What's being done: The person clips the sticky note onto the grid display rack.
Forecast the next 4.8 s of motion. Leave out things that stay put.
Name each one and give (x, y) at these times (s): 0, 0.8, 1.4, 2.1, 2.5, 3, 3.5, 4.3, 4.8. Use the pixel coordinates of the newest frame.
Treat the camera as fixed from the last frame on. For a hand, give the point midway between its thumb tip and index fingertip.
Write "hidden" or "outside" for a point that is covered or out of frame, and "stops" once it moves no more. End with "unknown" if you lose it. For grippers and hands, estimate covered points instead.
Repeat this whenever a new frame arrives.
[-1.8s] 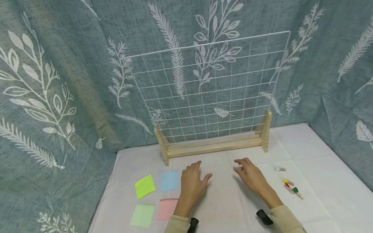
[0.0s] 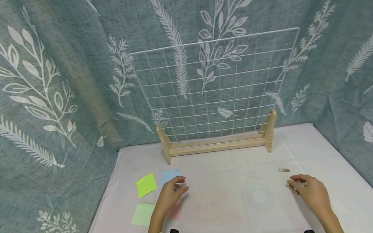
pink sticky note: (174, 210) (174, 210) (174, 210) (173, 210) (175, 206) (175, 212) (176, 203) (182, 184) (180, 177)
green heart clothespin: (302, 195) (302, 195) (301, 195) (301, 192) (302, 184) (294, 179) (281, 175) (261, 157) (252, 150)
left hand: (180, 181) (163, 191) (156, 198) (161, 200) (161, 200) (164, 197) (163, 192) (163, 176) (162, 169)
right hand: (279, 178) (292, 187) (287, 188) (289, 187) (289, 180) (281, 175) (269, 171) (249, 155) (240, 146)

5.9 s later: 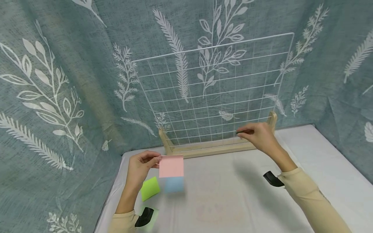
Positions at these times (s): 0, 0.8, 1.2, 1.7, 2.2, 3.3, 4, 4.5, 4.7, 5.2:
pink sticky note: (171, 166) (168, 147) (165, 141) (163, 134) (162, 124) (161, 110) (161, 100) (159, 88) (160, 83) (157, 74)
green heart clothespin: (240, 135) (227, 117) (223, 115) (215, 105) (205, 93) (188, 79) (176, 65) (164, 57) (161, 56) (158, 51)
left hand: (155, 155) (150, 139) (147, 132) (147, 125) (145, 118) (145, 107) (145, 98) (142, 85) (142, 80) (141, 72)
right hand: (229, 132) (217, 115) (213, 113) (206, 103) (196, 92) (178, 79) (167, 64) (153, 55) (151, 52) (148, 46)

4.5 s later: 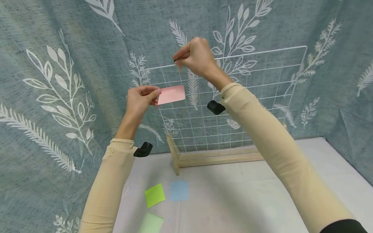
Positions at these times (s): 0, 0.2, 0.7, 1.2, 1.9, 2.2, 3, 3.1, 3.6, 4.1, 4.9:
pink sticky note: (171, 95) (173, 90) (170, 81) (169, 77) (170, 75) stops
green heart clothespin: (178, 65) (175, 63) (172, 59) (169, 59) (168, 61) stops
left hand: (155, 91) (155, 86) (155, 79) (153, 75) (153, 73) (152, 70) (152, 70) (152, 70) (152, 73) (149, 75) (148, 85)
right hand: (168, 62) (165, 60) (163, 55) (159, 57) (158, 59) (158, 59) (158, 60) (158, 60) (166, 53) (184, 58) (197, 75)

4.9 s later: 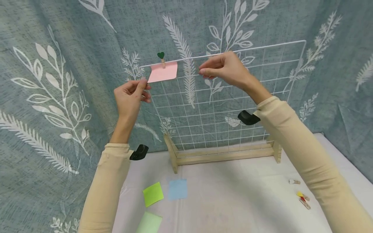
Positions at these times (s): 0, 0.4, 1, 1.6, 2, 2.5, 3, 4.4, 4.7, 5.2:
left hand: (142, 83) (141, 97) (147, 114) (148, 124) (149, 129) (148, 135) (147, 140) (149, 174) (150, 181) (144, 192)
right hand: (193, 73) (205, 81) (221, 98) (233, 110) (238, 115) (249, 126) (256, 134) (282, 171) (285, 179) (294, 189)

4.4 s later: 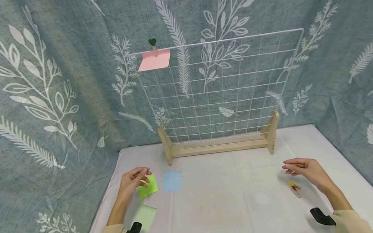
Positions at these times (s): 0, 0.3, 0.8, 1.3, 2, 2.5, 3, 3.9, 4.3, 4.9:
pale green sticky note: (144, 217) (144, 217) (144, 217) (144, 217) (147, 215) (149, 213) (151, 205) (158, 190) (163, 184) (158, 163)
red heart clothespin: (295, 192) (295, 192) (295, 192) (294, 187) (291, 185) (289, 183) (286, 183) (283, 167) (280, 163) (273, 155)
left hand: (143, 167) (143, 174) (137, 185) (135, 194) (137, 202) (135, 201) (135, 197) (142, 181) (146, 174) (140, 156)
right hand: (275, 162) (277, 169) (285, 179) (282, 183) (277, 185) (274, 180) (273, 182) (270, 164) (266, 161) (261, 153)

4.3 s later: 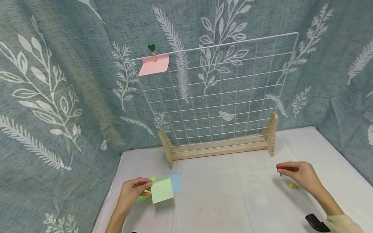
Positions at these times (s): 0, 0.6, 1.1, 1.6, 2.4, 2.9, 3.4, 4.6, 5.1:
pale green sticky note: (162, 190) (158, 169) (163, 161) (168, 153) (179, 141) (183, 135) (185, 123) (194, 102) (190, 84)
red heart clothespin: (280, 170) (273, 161) (268, 155) (262, 150) (256, 137) (254, 131) (245, 121) (238, 96) (236, 90)
left hand: (146, 179) (140, 161) (145, 154) (149, 146) (159, 133) (162, 128) (164, 115) (172, 94) (168, 77)
right hand: (267, 166) (261, 158) (257, 152) (252, 146) (245, 135) (242, 128) (234, 119) (228, 94) (225, 88)

